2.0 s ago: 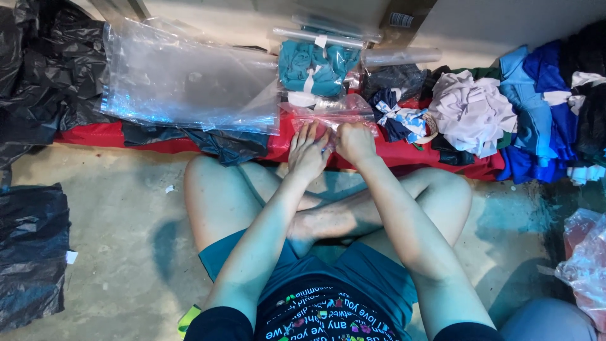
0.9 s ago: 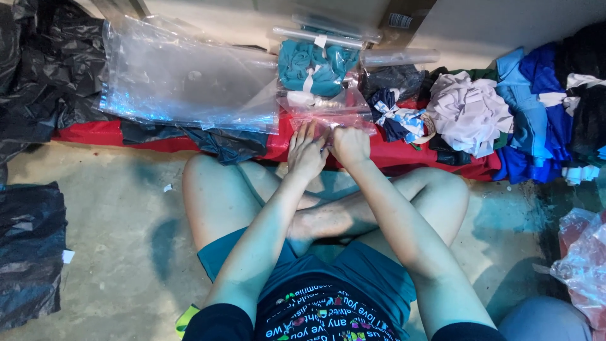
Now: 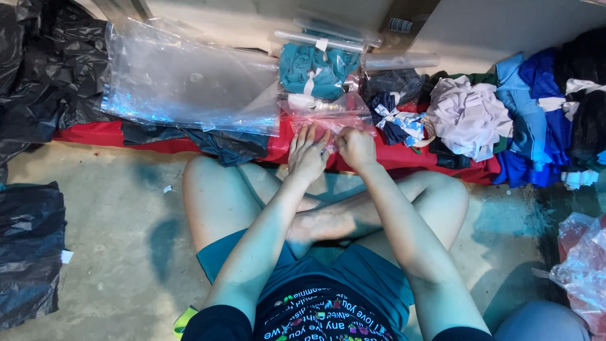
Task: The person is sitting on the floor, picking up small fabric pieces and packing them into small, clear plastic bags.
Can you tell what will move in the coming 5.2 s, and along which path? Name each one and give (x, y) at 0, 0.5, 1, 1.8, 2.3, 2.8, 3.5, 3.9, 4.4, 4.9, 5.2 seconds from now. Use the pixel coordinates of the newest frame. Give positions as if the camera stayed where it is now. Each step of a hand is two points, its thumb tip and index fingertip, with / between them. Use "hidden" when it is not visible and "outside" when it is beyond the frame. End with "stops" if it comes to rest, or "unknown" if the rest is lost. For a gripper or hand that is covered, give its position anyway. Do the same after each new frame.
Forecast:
right hand: (341, 141)/(340, 139) (340, 140)/(341, 138) (341, 147)/(336, 142) (340, 149)/(335, 149) (340, 150)/(333, 149) (342, 150)/(337, 149) (341, 150)/(335, 150) (339, 150)/(333, 149) (336, 152)/(339, 148) stops

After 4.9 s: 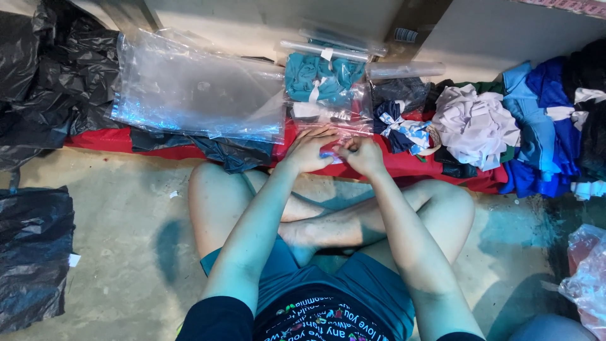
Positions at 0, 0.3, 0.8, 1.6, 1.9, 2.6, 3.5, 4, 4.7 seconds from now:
right hand: (340, 154)/(344, 153) (341, 155)/(343, 152) (346, 155)/(343, 150) (344, 155)/(346, 145) (346, 159)/(348, 147) (350, 151)/(346, 149) (346, 153)/(345, 154) (352, 145)/(350, 146) (375, 159)/(369, 158)

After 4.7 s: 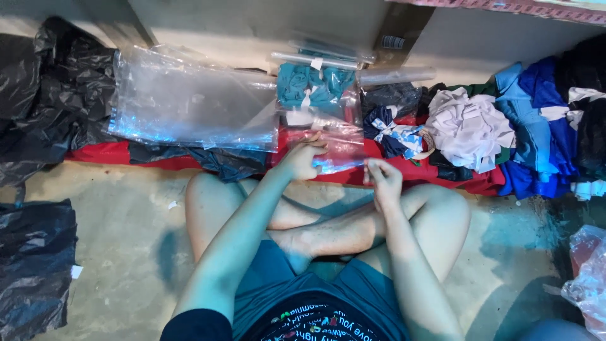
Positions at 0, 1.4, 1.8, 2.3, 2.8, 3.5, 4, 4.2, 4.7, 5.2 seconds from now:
small clear plastic bag: (325, 134) (342, 159) stops
left hand: (322, 169)/(328, 153) (343, 192)/(347, 191) (342, 189)/(349, 191) (375, 210)/(376, 207) (428, 243)/(421, 226) outside outside outside outside outside
right hand: (371, 164)/(365, 163) (352, 197)/(347, 206) (359, 205)/(363, 197) (381, 219)/(378, 210) (426, 247)/(422, 241) (546, 241)/(529, 241) outside outside outside outside

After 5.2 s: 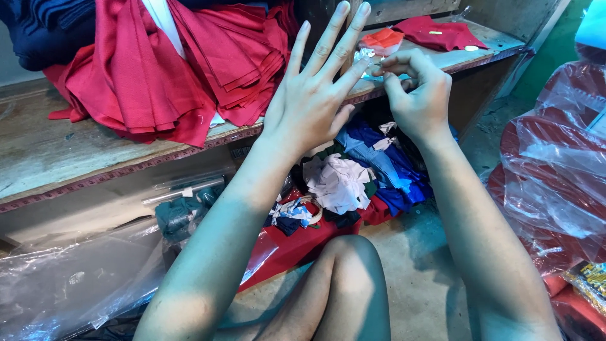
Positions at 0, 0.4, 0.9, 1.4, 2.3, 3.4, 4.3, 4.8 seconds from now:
small clear plastic bag: (258, 251) (258, 251) (258, 251) (258, 251) (258, 251) (230, 237) (230, 245) (240, 250)
left hand: (349, 97)/(370, 56) (359, 110)/(372, 65) (357, 113)/(370, 63) (371, 116)/(388, 66) outside/(234, 332) (240, 263)/(235, 255) (231, 275)/(232, 268) (233, 290)/(233, 285)
right hand: (389, 76)/(386, 62) (374, 83)/(377, 74) (381, 86)/(366, 78) (388, 103)/(379, 85) (321, 288)/(321, 286) (265, 268)/(264, 265) (257, 273)/(255, 264) (254, 280)/(254, 274)

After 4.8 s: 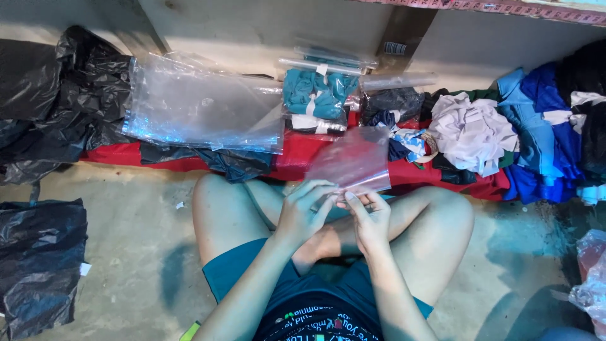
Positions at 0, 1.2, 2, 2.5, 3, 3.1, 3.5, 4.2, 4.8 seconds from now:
small clear plastic bag: (351, 163) (344, 151) (354, 128) (373, 141) (373, 147) (372, 150) (371, 153) (377, 148) (391, 94)
left hand: (337, 195)/(341, 191) (334, 169)/(335, 171) (339, 155)/(336, 143) (327, 160)/(328, 155) (328, 155)/(335, 147) (328, 155)/(334, 149) (329, 151)/(329, 145) (323, 149)/(328, 143) (328, 149)/(329, 148)
right hand: (347, 197)/(350, 191) (379, 166)/(383, 164) (373, 146)/(383, 141) (335, 155)/(342, 135) (341, 154)/(341, 127) (341, 154)/(344, 126) (341, 154)/(347, 125) (345, 148)/(349, 139) (390, 70)/(390, 68)

